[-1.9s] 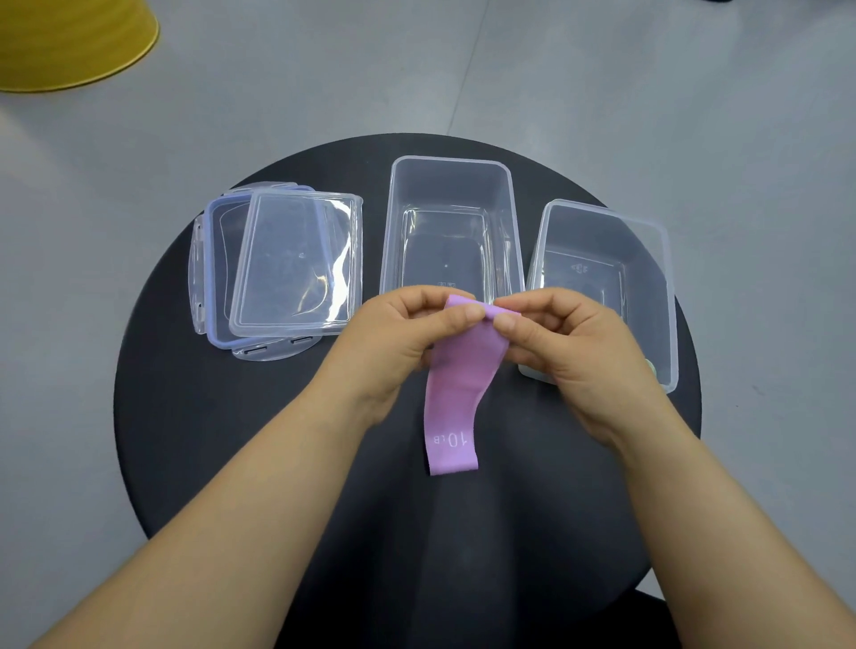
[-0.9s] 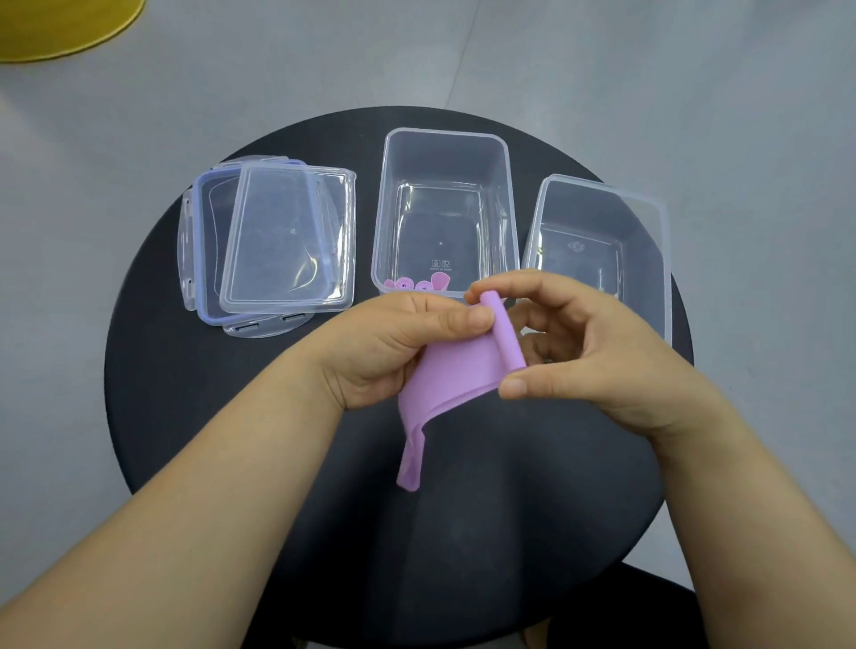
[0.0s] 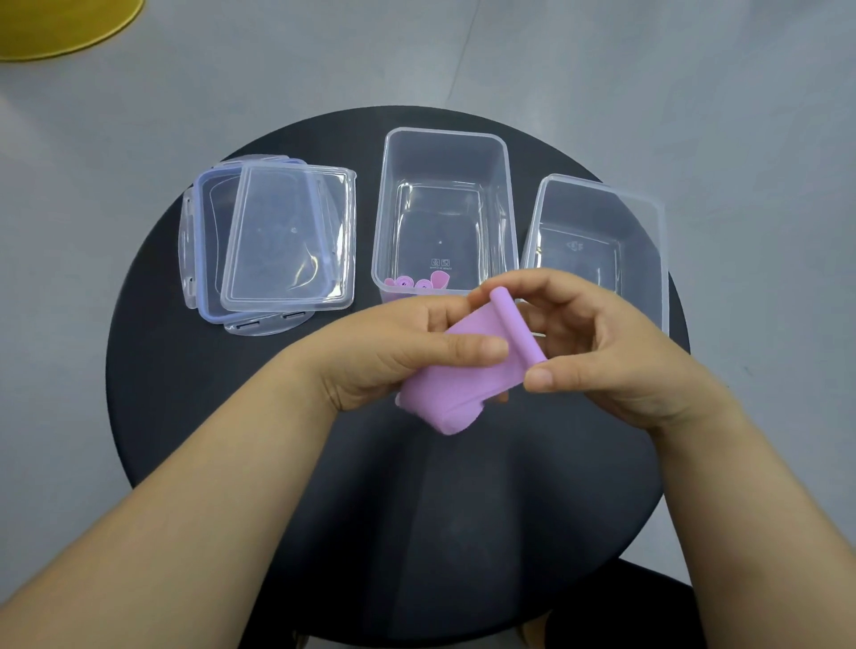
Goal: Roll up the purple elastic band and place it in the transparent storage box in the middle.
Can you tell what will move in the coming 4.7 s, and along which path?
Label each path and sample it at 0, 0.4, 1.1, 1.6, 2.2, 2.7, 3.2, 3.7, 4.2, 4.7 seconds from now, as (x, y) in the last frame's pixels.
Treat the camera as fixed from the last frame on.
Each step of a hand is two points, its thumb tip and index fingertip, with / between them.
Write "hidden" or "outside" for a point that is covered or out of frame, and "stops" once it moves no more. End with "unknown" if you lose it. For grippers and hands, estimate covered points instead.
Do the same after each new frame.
purple elastic band: (471, 368) (467, 373) (461, 373) (443, 383) (457, 387) (456, 389) (470, 322) (497, 317) (492, 309) (485, 320)
left hand: (531, 375)/(539, 359) (500, 389)/(513, 375) (518, 352)/(502, 365) (504, 351)/(503, 366) (509, 356)/(502, 374) (503, 353)/(501, 376) (508, 277)/(511, 270) (500, 277)/(510, 253) (503, 285)/(505, 251) (486, 288)/(498, 268)
right hand: (518, 397)/(480, 292) (513, 400)/(478, 306) (495, 400)/(469, 310) (500, 417)/(468, 305) (486, 418)/(466, 329) (486, 411)/(467, 332) (510, 286)/(517, 262) (518, 277)/(522, 262) (514, 274)/(516, 263) (507, 272)/(495, 273)

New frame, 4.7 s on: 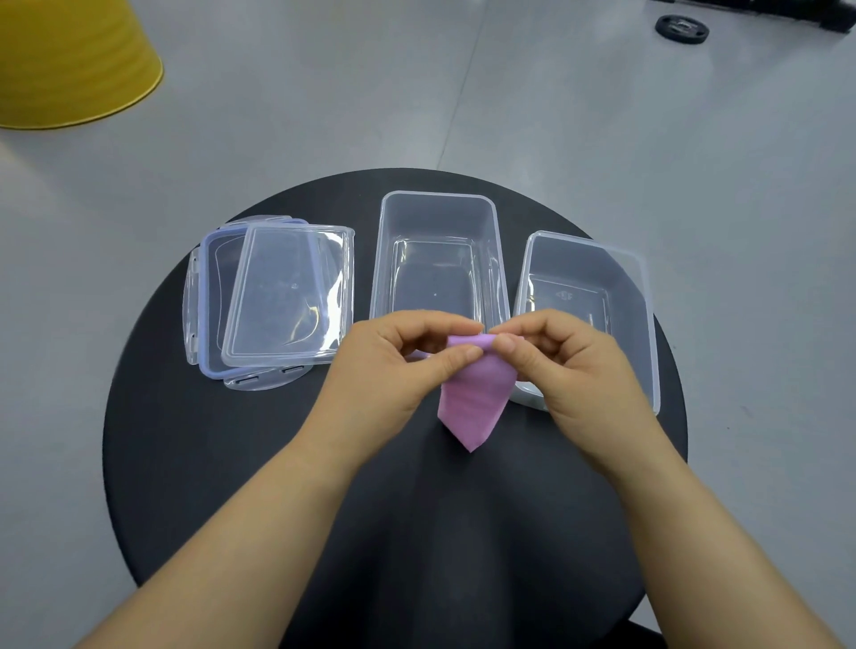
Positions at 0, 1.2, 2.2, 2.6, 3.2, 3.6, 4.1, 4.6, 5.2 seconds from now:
purple elastic band: (477, 384) (470, 384) (447, 421) (453, 437) (488, 402) (442, 436) (463, 429) (460, 412) (468, 376)
left hand: (478, 351)/(488, 334) (480, 347)/(490, 333) (478, 379)/(485, 381) (478, 403)/(493, 412) (489, 428)/(485, 424) (492, 435)/(501, 420) (504, 404)/(497, 428) (490, 384)/(496, 390) (478, 351)/(493, 329)
right hand: (496, 339)/(486, 338) (486, 348)/(489, 336) (471, 454)/(441, 331) (477, 482)/(439, 376) (526, 458)/(475, 349) (484, 469)/(461, 376) (474, 482)/(454, 377) (461, 457)/(455, 350) (496, 341)/(491, 342)

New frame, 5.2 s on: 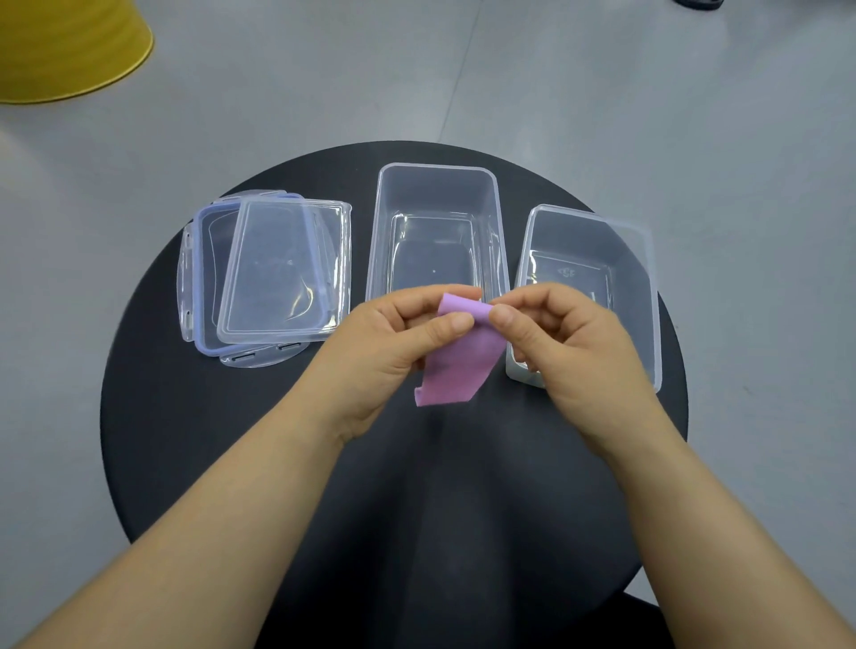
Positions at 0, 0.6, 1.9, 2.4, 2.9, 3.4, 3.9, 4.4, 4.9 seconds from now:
purple elastic band: (464, 348) (467, 347) (476, 353) (477, 357) (461, 353) (462, 351) (459, 347) (457, 347) (446, 408)
left hand: (474, 321)/(490, 300) (470, 324)/(480, 300) (474, 327)/(484, 314) (476, 341)/(486, 312) (477, 334)/(478, 315) (481, 330)/(476, 309) (472, 326)/(473, 305) (469, 322)/(474, 312) (479, 385)/(490, 393)
right hand: (492, 310)/(487, 313) (484, 318)/(486, 303) (482, 327)/(478, 318) (481, 318)/(474, 326) (475, 330)/(476, 315) (479, 322)/(481, 312) (480, 316)/(477, 320) (471, 332)/(486, 317) (466, 459)/(429, 337)

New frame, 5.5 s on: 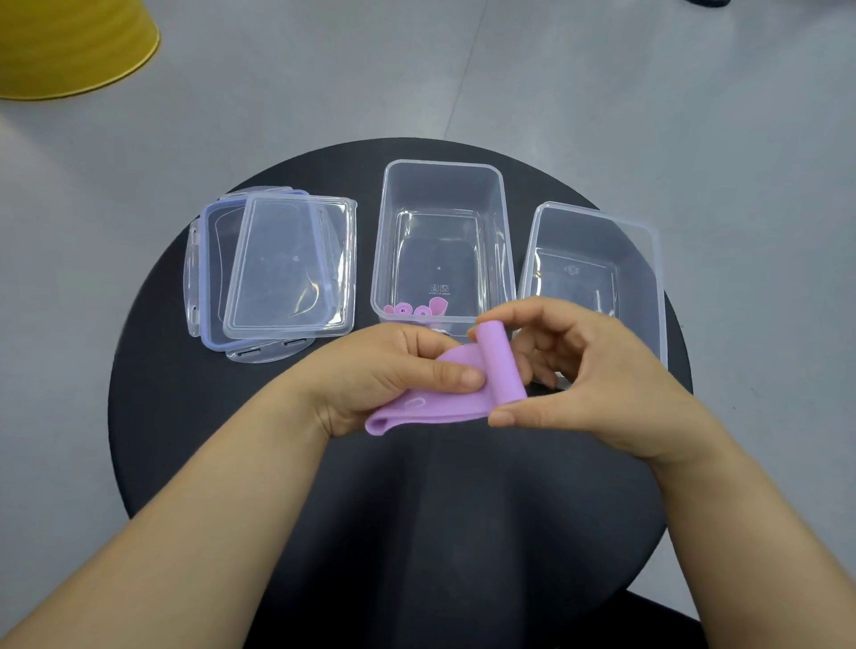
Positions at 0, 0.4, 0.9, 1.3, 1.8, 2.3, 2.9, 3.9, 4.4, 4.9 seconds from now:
purple elastic band: (468, 385) (458, 385) (457, 391) (454, 340) (479, 343) (481, 339) (478, 338) (474, 327) (462, 314) (467, 368)
left hand: (493, 406)/(491, 401) (474, 380)/(489, 383) (494, 371)/(480, 379) (482, 315)/(471, 312) (480, 318)/(485, 321) (476, 322)/(477, 303) (473, 315)/(483, 307) (473, 325)/(476, 297) (455, 304)/(468, 302) (474, 357)/(496, 363)
right hand: (492, 432)/(470, 328) (477, 428)/(466, 337) (470, 429)/(455, 340) (497, 305)/(476, 332) (485, 320)/(494, 320) (501, 299)/(494, 311) (493, 311)/(488, 300) (495, 307)/(486, 317) (455, 342)/(478, 310) (451, 431)/(446, 316)

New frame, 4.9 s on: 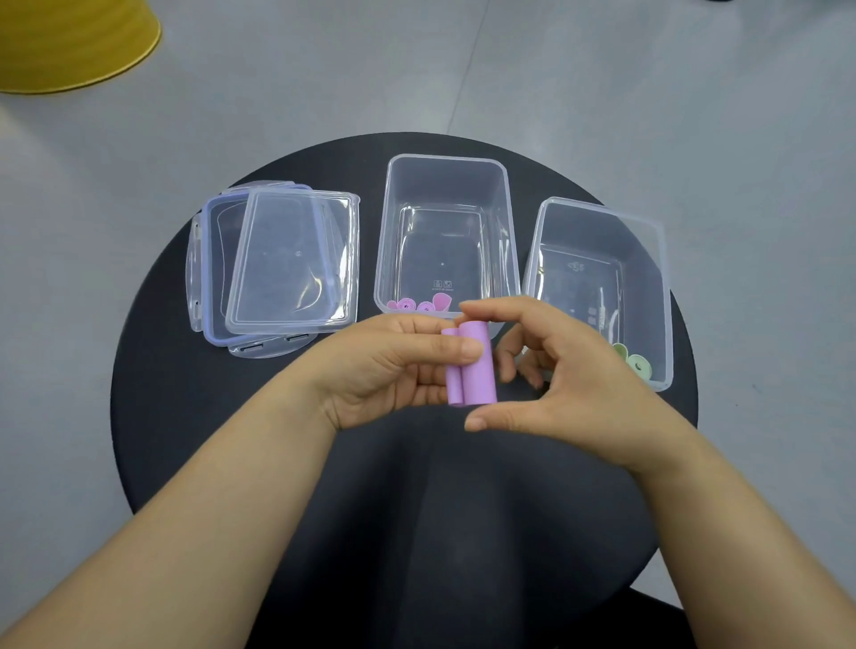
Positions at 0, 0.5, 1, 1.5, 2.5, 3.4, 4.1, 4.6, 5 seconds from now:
purple elastic band: (472, 364) (491, 345) (486, 361) (488, 353) (493, 362) (514, 290) (469, 309) (466, 312) (464, 314)
left hand: (479, 353)/(502, 359) (477, 345)/(498, 356) (495, 360)/(491, 358) (493, 357)/(503, 352) (490, 380)/(505, 358) (420, 316)/(424, 307) (422, 320)/(431, 320) (427, 307)/(431, 306) (425, 308)/(430, 307)
right hand: (456, 427)/(451, 311) (469, 392)/(487, 306) (470, 393)/(466, 326) (476, 383)/(471, 319) (487, 379)/(490, 358) (525, 283)/(521, 286) (466, 305)/(459, 299) (464, 304)/(459, 305) (461, 307)/(453, 307)

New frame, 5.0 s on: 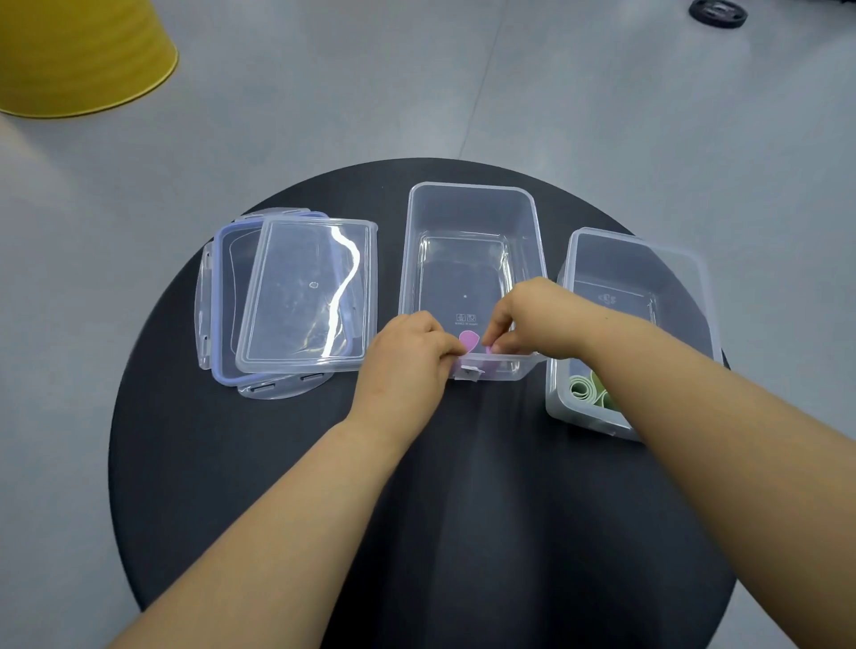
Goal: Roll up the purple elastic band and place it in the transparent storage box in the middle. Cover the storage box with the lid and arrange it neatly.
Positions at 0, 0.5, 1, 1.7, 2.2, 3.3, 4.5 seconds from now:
clear rectangular plastic lid: (310, 293) (310, 293) (310, 293) (310, 293) (305, 290) (452, 460) (654, 308)
left hand: (451, 348)/(457, 347) (454, 345)/(458, 344) (461, 346)/(460, 352) (453, 335)/(463, 332) (262, 349)/(255, 321) (306, 536)/(318, 521) (584, 308)/(601, 298)
right hand: (489, 346)/(480, 345) (490, 354)/(492, 348) (494, 350)/(490, 338) (483, 331)/(483, 330) (289, 350)/(325, 308) (567, 634)/(557, 560) (730, 349)/(717, 319)

